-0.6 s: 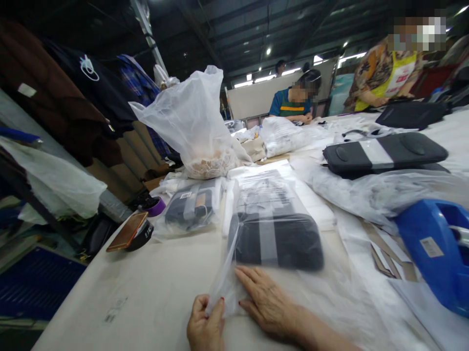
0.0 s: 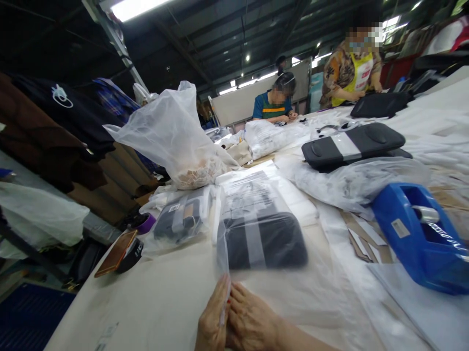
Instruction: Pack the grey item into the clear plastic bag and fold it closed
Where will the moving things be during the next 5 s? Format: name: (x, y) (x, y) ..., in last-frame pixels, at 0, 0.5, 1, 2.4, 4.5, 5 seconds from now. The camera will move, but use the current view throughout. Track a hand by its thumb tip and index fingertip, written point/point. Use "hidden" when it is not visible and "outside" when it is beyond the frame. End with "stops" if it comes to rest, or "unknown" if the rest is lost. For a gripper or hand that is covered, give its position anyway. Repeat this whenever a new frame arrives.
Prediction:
dark grey handbag with paper band: (258, 229) (258, 229) (258, 229) (254, 248) (251, 240) (251, 240)
clear plastic bag with printed text: (260, 249) (260, 249) (260, 247) (255, 248) (247, 230) (245, 232)
left hand: (222, 305)/(227, 281) (240, 332)/(242, 301) (213, 303)/(238, 292) (215, 275)/(214, 290) (262, 258)/(259, 235) (262, 261)/(259, 236)
right hand: (220, 345)/(212, 309) (238, 307)/(228, 299) (326, 277)/(294, 271) (303, 255)/(314, 274) (404, 247)/(404, 253) outside

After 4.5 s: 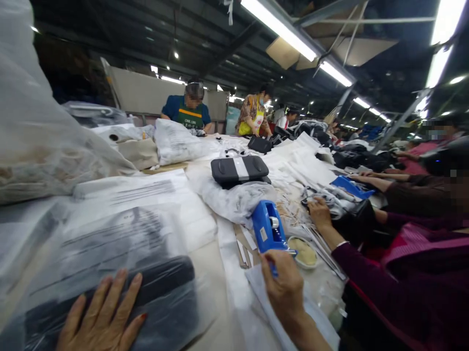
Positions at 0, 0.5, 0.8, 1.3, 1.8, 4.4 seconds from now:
dark grey handbag with paper band: (110, 288) (110, 288) (110, 288) (110, 288) (110, 288) (115, 315)
clear plastic bag with printed text: (110, 278) (107, 281) (110, 291) (116, 307) (111, 305) (121, 303)
right hand: (261, 254)/(262, 257) (290, 239)/(287, 247) (296, 269)/(292, 277) (244, 309)/(248, 317) (172, 285)/(181, 272) outside

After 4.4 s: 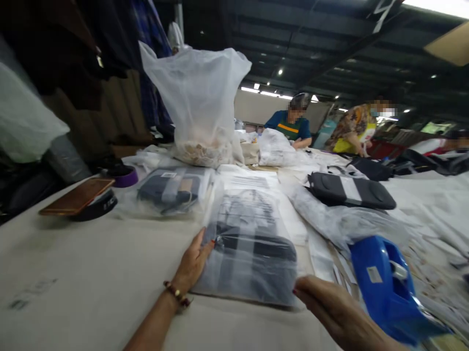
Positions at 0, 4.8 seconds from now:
dark grey handbag with paper band: (251, 252) (165, 172)
clear plastic bag with printed text: (249, 247) (161, 176)
dark grey handbag with wrapped straps: (350, 190) (276, 251)
right hand: (299, 294)/(301, 307) (303, 257)/(295, 251)

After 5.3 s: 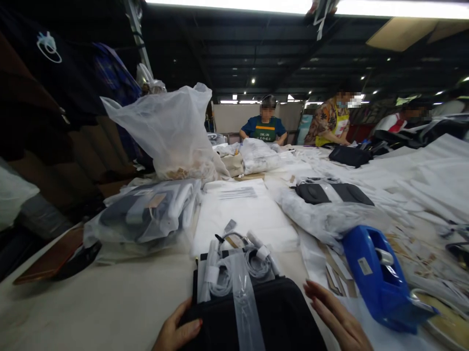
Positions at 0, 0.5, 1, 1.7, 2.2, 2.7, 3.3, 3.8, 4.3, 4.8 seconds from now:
dark grey handbag with wrapped straps: (248, 307) (240, 310) (241, 297) (239, 294) (239, 296) (239, 295) (240, 297) (243, 296) (240, 301) (240, 301)
left hand: (194, 315)/(198, 299) (189, 281)/(185, 268) (216, 258)/(225, 251) (224, 253)/(229, 249) (224, 252)/(227, 251) (228, 250)/(237, 245) (233, 249)/(232, 237) (241, 249)/(246, 250) (242, 256)/(244, 259) (248, 262)/(246, 260)
right hand: (311, 308)/(303, 287) (297, 274)/(293, 264) (241, 246)/(240, 251) (236, 249)/(229, 251) (236, 249)/(231, 252) (242, 233)/(242, 244) (236, 252)/(240, 255) (255, 254)/(254, 251) (252, 256)/(255, 254) (255, 258)/(259, 265)

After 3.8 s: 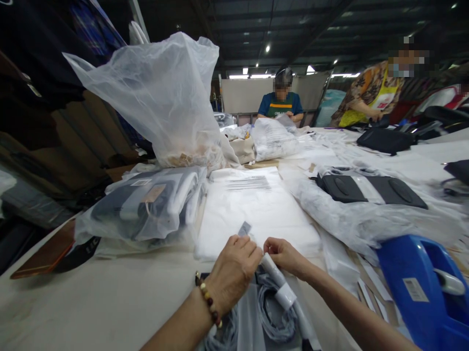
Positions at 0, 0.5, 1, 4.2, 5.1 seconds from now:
dark grey handbag with wrapped straps: (253, 314) (249, 318) (249, 318) hidden outside
small translucent wrapping sheet: hidden hidden hidden (352, 315) (244, 337)
left hand: (252, 260)/(258, 261) (252, 264)/(255, 268) (259, 272)/(257, 270) unknown
right hand: (268, 262)/(266, 257) (265, 265)/(268, 263) (268, 269)/(274, 278) (416, 303)/(412, 306) (277, 329)/(276, 296)

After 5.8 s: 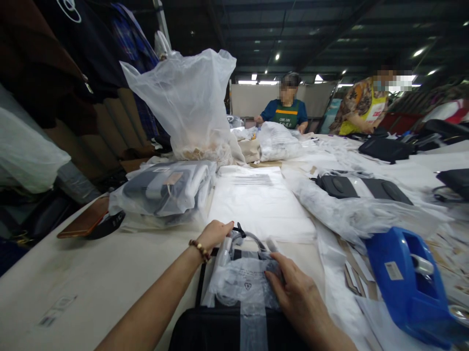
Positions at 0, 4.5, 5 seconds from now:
dark grey handbag with wrapped straps: (245, 307) (261, 324) (250, 268)
small translucent wrapping sheet: (243, 281) (256, 278) (250, 263)
left hand: (235, 223)/(230, 237) outside/(313, 329) unknown

